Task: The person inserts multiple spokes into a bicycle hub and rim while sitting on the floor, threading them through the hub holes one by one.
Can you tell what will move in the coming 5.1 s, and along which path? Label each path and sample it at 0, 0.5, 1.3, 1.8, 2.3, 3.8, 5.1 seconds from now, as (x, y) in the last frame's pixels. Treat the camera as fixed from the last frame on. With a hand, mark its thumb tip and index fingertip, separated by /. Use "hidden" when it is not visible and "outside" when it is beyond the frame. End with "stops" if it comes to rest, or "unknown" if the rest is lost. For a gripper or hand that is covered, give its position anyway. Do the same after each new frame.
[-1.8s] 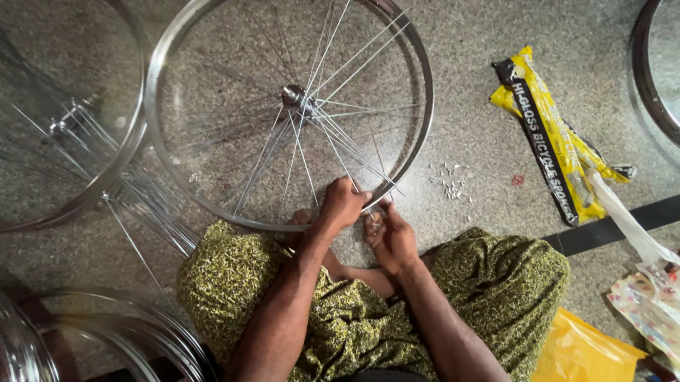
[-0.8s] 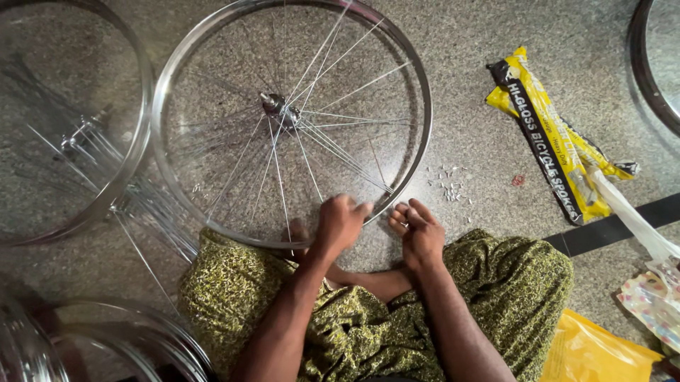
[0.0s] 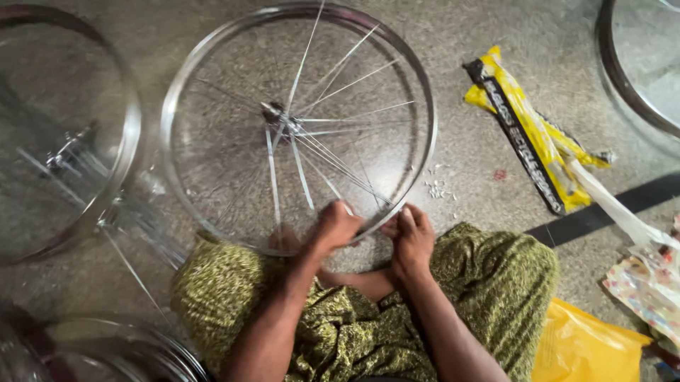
chrome bicycle wheel with hub and spokes: (299, 128) (281, 135) (308, 109) (298, 110) stops
left hand: (358, 219)/(357, 226) (356, 217)/(353, 215) (357, 203)/(349, 197) (362, 199)/(354, 196) (353, 203)/(344, 199) (358, 201)/(353, 202) (362, 204)/(356, 207)
right hand: (407, 211)/(402, 205) (400, 211)/(393, 206) (396, 207)/(390, 206) (393, 203)/(387, 201) (391, 202)/(385, 199) (367, 221)/(369, 215) (378, 216)/(355, 216)

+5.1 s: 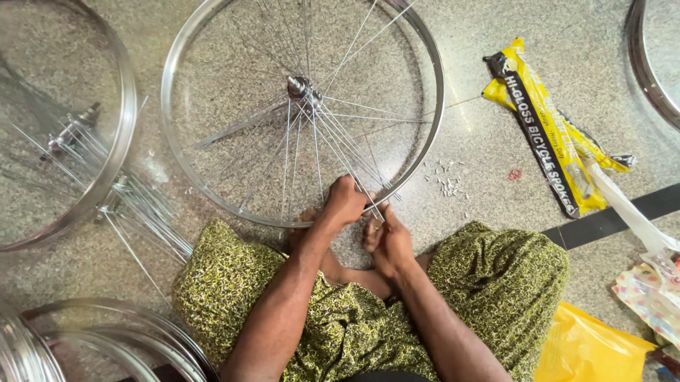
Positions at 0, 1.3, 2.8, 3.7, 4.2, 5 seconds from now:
chrome bicycle wheel with hub and spokes: (303, 95) (304, 111) (319, 115) (315, 125) (313, 115) (306, 107)
left hand: (373, 195)/(367, 198) (327, 154)/(321, 160) (343, 153)/(335, 147) (376, 210)/(366, 204) (372, 193)/(370, 192) (375, 202)/(366, 200)
right hand: (390, 207)/(366, 207) (379, 142)/(381, 136) (344, 88)/(343, 89) (406, 249)/(401, 240) (408, 212)/(404, 207) (406, 208)/(402, 204)

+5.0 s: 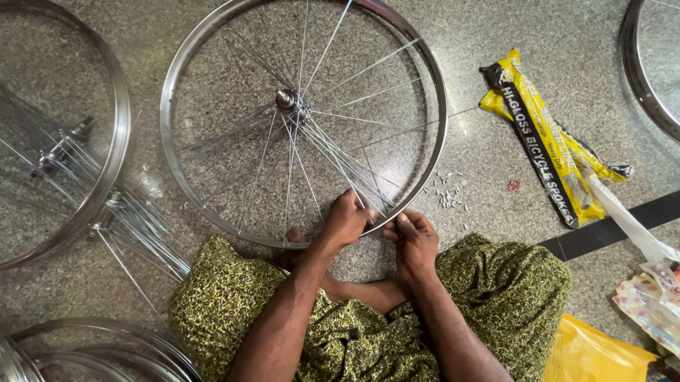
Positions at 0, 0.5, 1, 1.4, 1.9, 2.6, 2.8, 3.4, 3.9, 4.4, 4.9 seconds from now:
chrome bicycle wheel with hub and spokes: (304, 117) (304, 117) (302, 113) (304, 115) (302, 113) (301, 116) (302, 114) (287, 123) (289, 126) (294, 115) (291, 120)
left hand: (374, 211)/(365, 208) (373, 213)/(365, 211) (373, 206)/(369, 207) (375, 209)/(367, 206) (376, 209)/(367, 208) (374, 210)/(364, 208) (373, 211)/(365, 207) (333, 209)/(325, 200) (381, 197)/(379, 196) (351, 213)/(351, 214) (361, 214)/(356, 207)
right hand: (404, 216)/(400, 212) (405, 216)/(401, 211) (382, 231)/(379, 224) (382, 230)/(380, 222) (390, 220)/(372, 224) (401, 221)/(378, 216) (397, 221)/(373, 216) (406, 233)/(399, 222) (407, 228)/(402, 217) (409, 224)/(406, 220) (382, 229)/(382, 225)

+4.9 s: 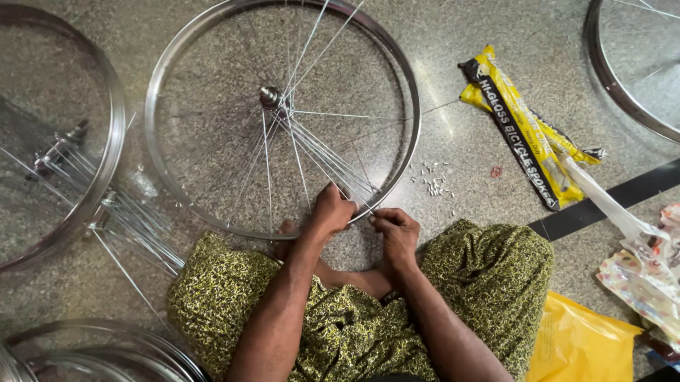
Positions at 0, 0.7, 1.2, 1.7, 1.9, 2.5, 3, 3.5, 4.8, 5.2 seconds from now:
chrome bicycle wheel with hub and spokes: (283, 115) (287, 109) (292, 109) (297, 111) (299, 114) (297, 114) (297, 112) (297, 111) (275, 98) (287, 102)
left hand: (354, 205)/(349, 199) (359, 202)/(352, 199) (361, 202)/(351, 196) (367, 205)/(363, 206) (370, 203)/(361, 215) (373, 201)/(365, 213) (373, 195)/(363, 210) (371, 200)/(364, 211) (328, 161)/(308, 148) (342, 183)/(329, 179)
right hand: (375, 220)/(375, 215) (369, 215)/(376, 215) (367, 218)/(366, 217) (372, 214)/(376, 211) (376, 214)/(377, 209) (374, 217)/(377, 212) (377, 215)/(379, 210) (380, 213)/(379, 212) (300, 92)/(289, 94) (285, 94)/(286, 97)

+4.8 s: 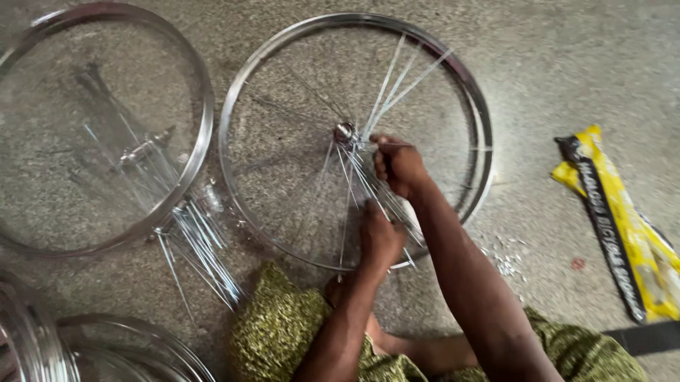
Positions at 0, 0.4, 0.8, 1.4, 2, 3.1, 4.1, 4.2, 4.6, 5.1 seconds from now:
chrome bicycle wheel with hub and spokes: (356, 142) (366, 146) (371, 166) (374, 172) (379, 177) (375, 161) stops
left hand: (399, 217)/(379, 199) (412, 246)/(394, 234) (405, 248)/(392, 256) (415, 248)/(414, 241) (431, 271)/(426, 269) (441, 270)/(434, 265) (428, 271)/(423, 268) (434, 272)/(425, 274) (439, 278)/(435, 279) (436, 278)/(434, 279)
right hand: (382, 139)/(370, 140) (363, 136)/(365, 140) (430, 142)/(430, 146) (467, 321)/(456, 306) (458, 300)/(458, 297) (437, 290)/(441, 293) (435, 285)/(445, 289) (438, 287)/(446, 287) (437, 286)/(442, 282) (435, 287)/(440, 283)

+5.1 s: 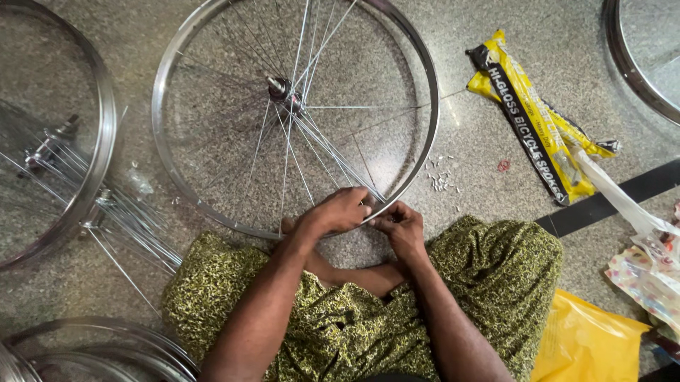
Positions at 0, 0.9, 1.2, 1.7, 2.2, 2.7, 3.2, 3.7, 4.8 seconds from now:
left hand: (369, 210)/(370, 212) (367, 207)/(364, 209) (366, 204)/(358, 213) (341, 198)/(335, 201) (349, 216)/(343, 213) (366, 188)/(358, 186) (371, 193)/(364, 195) stops
right hand: (375, 221)/(379, 216) (409, 214)/(404, 200) (420, 202)/(408, 200) (393, 206)/(388, 208) (394, 216)/(390, 217) (388, 214)/(384, 208) (379, 214)/(382, 220) (374, 218)/(380, 223) (373, 221)/(377, 224)

